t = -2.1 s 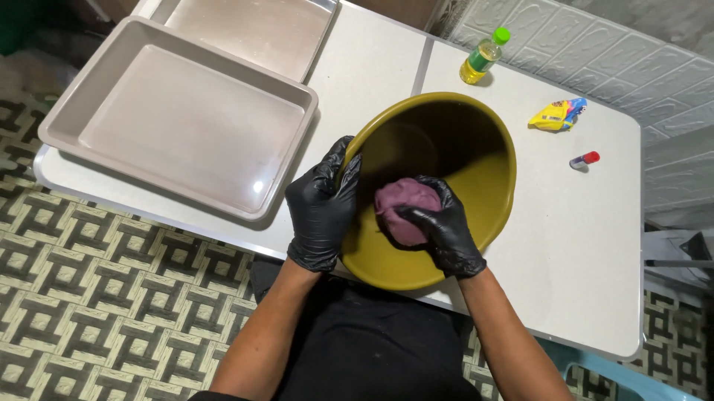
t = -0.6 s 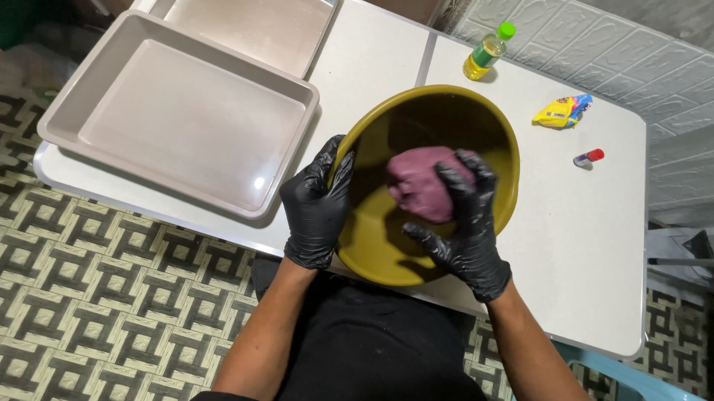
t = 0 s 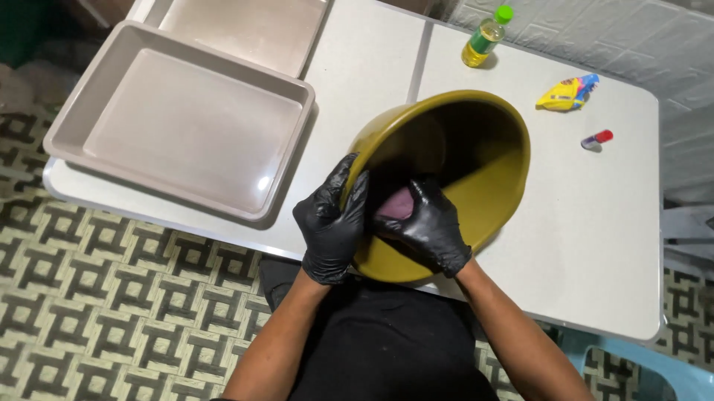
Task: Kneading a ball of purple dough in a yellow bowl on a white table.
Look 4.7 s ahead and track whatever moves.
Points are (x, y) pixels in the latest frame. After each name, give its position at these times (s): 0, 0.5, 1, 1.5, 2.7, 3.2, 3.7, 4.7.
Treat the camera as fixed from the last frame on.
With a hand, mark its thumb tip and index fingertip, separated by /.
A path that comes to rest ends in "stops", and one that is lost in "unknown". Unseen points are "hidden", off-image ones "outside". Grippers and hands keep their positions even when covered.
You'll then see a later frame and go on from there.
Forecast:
yellow plastic bowl: (435, 184) (430, 181) (429, 169) (425, 163) (401, 144) (425, 160) (430, 168) (439, 182)
ball of purple dough: (400, 209) (427, 196) (419, 209) (393, 197) (420, 151) (394, 190) (405, 205) (399, 213)
left hand: (364, 173)/(351, 158) (347, 176)/(334, 162) (350, 164)/(337, 150) (342, 166)/(329, 152) (327, 143)/(311, 130) (345, 155)/(336, 139) (342, 163)/(336, 143) (354, 169)/(351, 147)
right hand: (376, 214)/(400, 201) (422, 207)/(420, 179) (424, 222)/(434, 160) (397, 183)/(394, 152) (392, 166)/(419, 121) (418, 159)/(433, 132) (395, 215)/(412, 170) (374, 234)/(400, 185)

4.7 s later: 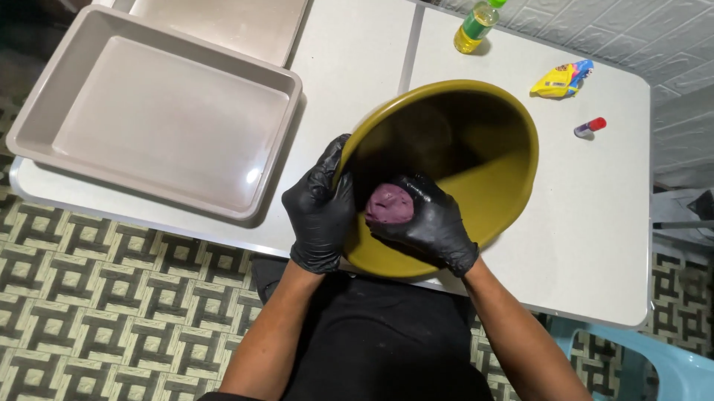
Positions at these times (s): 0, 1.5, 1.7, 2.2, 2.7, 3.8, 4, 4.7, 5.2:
yellow plastic bowl: (435, 177) (436, 166) (435, 166) (450, 178) (444, 167) (440, 169) (439, 168) (446, 157) (446, 161)
ball of purple dough: (393, 208) (435, 163) (411, 158) (400, 187) (434, 139) (455, 154) (446, 137) (405, 181) (398, 196)
left hand: (345, 165)/(341, 141) (339, 157)/(334, 131) (341, 154)/(335, 129) (359, 163)/(355, 137) (350, 154)/(343, 131) (345, 155)/(341, 129) (343, 152)/(339, 128) (352, 151)/(345, 131) (357, 154)/(355, 132)
right hand: (368, 230)/(393, 178) (418, 184)/(455, 133) (401, 200)/(425, 143) (381, 209)/(407, 164) (415, 169)/(465, 115) (426, 173)/(475, 122) (426, 198)/(484, 98) (389, 195)/(415, 153) (381, 206)/(405, 182)

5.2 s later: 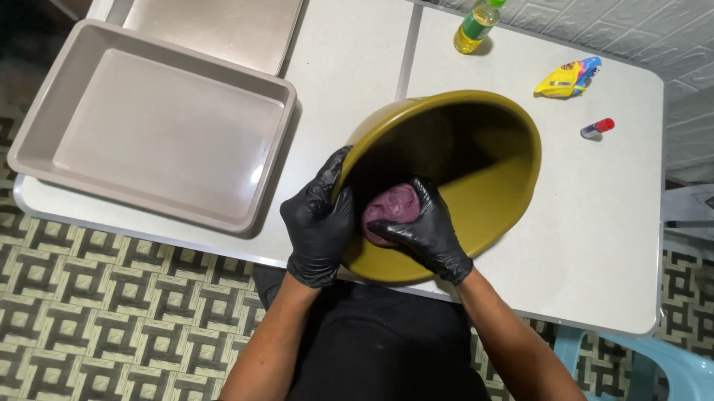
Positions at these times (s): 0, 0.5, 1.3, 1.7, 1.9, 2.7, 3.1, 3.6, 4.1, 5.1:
yellow plastic bowl: (436, 184) (423, 178) (439, 197) (431, 193) (423, 180) (437, 198) (435, 195) (444, 196) (432, 187) (445, 196)
ball of purple dough: (392, 213) (426, 161) (397, 228) (436, 181) (410, 203) (417, 232) (426, 193) (396, 225) (444, 199) (422, 210)
left hand: (345, 177)/(341, 156) (328, 170)/(323, 146) (346, 178)/(343, 155) (336, 178)/(333, 159) (330, 178)/(326, 149) (338, 190)/(334, 165) (336, 187)/(332, 164) (349, 198)/(347, 176) (333, 179)/(329, 150) (367, 176)/(372, 155)
right hand: (374, 224)/(399, 197) (390, 214)/(437, 122) (378, 247)/(395, 203) (426, 212)/(455, 152) (476, 187)/(488, 156) (402, 226)/(418, 196) (453, 202)/(493, 162) (369, 241)/(410, 196) (424, 198)/(467, 164) (405, 212)/(441, 179)

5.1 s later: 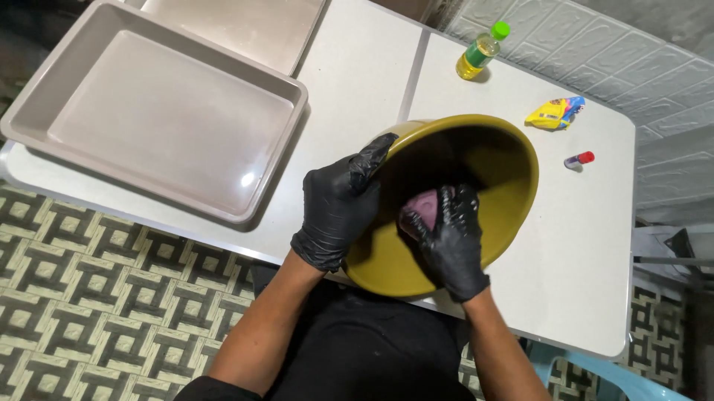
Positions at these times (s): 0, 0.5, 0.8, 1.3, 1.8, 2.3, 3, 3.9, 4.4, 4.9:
yellow plastic bowl: (443, 203) (435, 201) (434, 199) (448, 206) (426, 200) (413, 186) (413, 197) (413, 197) (409, 234) (406, 228)
ball of purple dough: (423, 213) (403, 231) (384, 214) (392, 234) (403, 220) (383, 229) (391, 237) (382, 239) (378, 265) (376, 251)
left hand: (377, 173)/(385, 152) (364, 172)/(376, 143) (359, 169)/(370, 141) (366, 197)/(371, 169) (332, 180)/(332, 148) (330, 163)/(326, 139) outside/(496, 394) (312, 246)/(287, 205) (362, 175)/(365, 145) (356, 168)/(366, 136)
right hand: (405, 214)/(441, 186) (413, 211)/(417, 199) (361, 232)/(362, 209) (363, 248)/(403, 207) (385, 228)/(416, 183) (381, 243)/(380, 199) (389, 246)/(383, 202) (381, 273)/(380, 198) (404, 285)/(386, 240) (408, 283)/(386, 260)

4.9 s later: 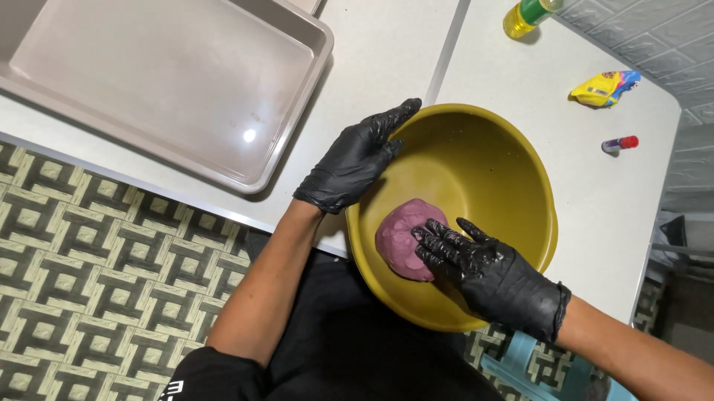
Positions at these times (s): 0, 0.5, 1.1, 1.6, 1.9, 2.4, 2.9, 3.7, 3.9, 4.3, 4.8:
left hand: (399, 141)/(416, 103) (399, 146)/(416, 107) (387, 148)/(402, 108) (387, 149)/(402, 107) (381, 148)/(398, 116) (383, 150)/(397, 118) (380, 151)/(397, 111) (385, 154)/(401, 112) stops
right hand: (441, 275)/(420, 249) (432, 282)/(423, 248) (491, 297)/(449, 276) (441, 279)/(435, 266) (453, 284)/(443, 273) (429, 293)/(406, 270) (410, 281)/(398, 262) (417, 278)/(401, 236) (418, 276)/(399, 235) (455, 275)/(446, 256) (421, 268)/(423, 260)

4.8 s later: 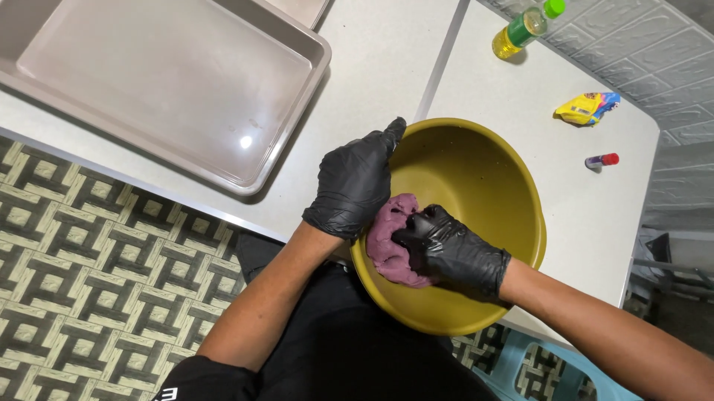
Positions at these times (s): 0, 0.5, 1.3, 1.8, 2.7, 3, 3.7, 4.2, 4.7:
yellow plastic bowl: (447, 226) (448, 229) (448, 228) (453, 220) (499, 210) (471, 201) (454, 202) (464, 207) (458, 221)
ball of purple dough: (399, 241) (403, 248) (398, 250) (407, 236) (408, 228) (409, 226) (425, 213) (449, 229) hidden
left hand: (377, 163)/(397, 122) (377, 163)/(397, 123) (383, 162)/(390, 137) (382, 160)/(388, 133) (437, 235)/(454, 217) (392, 237)/(388, 216) (362, 215)/(346, 193) (375, 231)/(374, 214) (359, 238)/(357, 215)
right hand: (408, 273)/(411, 266) (425, 279)/(417, 267) (378, 257)/(379, 207) (405, 243)/(396, 209) (416, 218)/(453, 156) (416, 213)/(420, 213) (426, 210)/(451, 192) (464, 195)/(473, 227) (437, 233)/(445, 243)

